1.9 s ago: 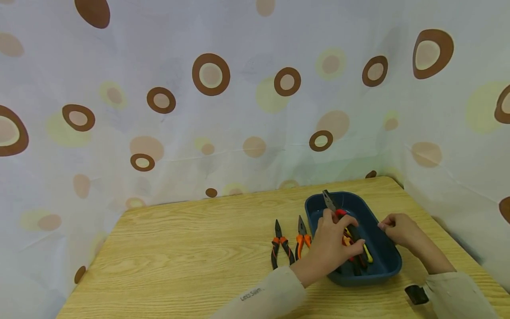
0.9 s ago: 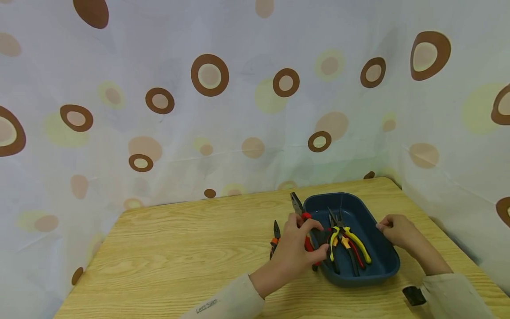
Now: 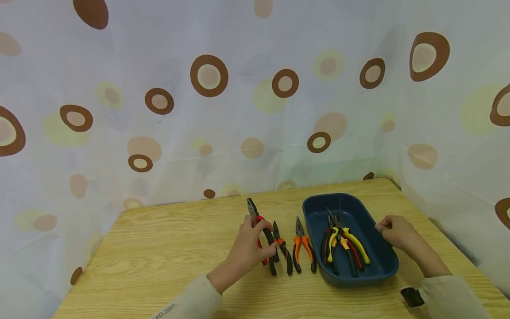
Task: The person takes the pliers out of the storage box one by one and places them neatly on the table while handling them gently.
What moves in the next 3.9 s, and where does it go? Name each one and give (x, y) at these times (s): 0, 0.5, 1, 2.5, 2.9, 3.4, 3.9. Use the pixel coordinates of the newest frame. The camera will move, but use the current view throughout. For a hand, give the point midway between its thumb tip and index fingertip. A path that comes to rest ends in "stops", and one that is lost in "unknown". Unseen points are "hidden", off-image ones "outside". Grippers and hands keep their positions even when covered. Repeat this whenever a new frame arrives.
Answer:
red and black combination pliers: (258, 224) (250, 231) (252, 235) (255, 242) stops
left hand: (280, 234) (270, 240) (271, 245) (272, 252) (272, 252) (284, 239) (326, 229)

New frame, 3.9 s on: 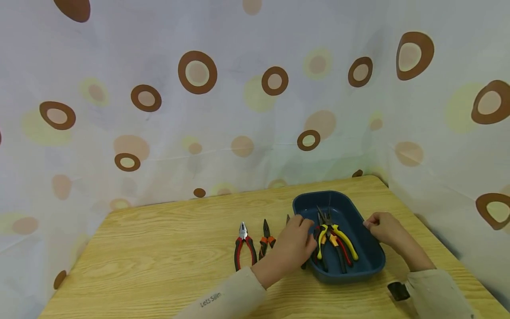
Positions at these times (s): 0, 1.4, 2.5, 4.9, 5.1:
yellow and black needle-nose pliers: (330, 233) (332, 231) (328, 232) (305, 209) (294, 211)
left hand: (316, 226) (357, 241) (355, 244) (322, 213) (312, 218)

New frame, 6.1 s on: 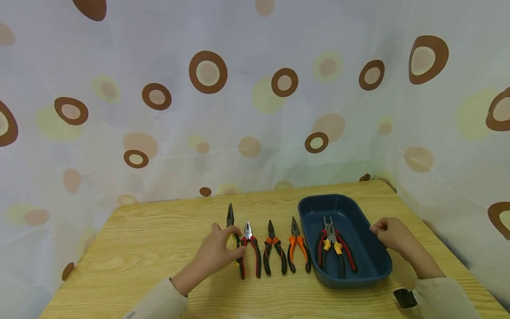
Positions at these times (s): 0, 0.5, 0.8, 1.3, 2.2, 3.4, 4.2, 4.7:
yellow and black needle-nose pliers: (231, 233) (225, 243) (223, 246) (222, 248) (219, 252) stops
left hand: (250, 239) (242, 248) (241, 251) (240, 254) (239, 252) (253, 245) (304, 236) (334, 239)

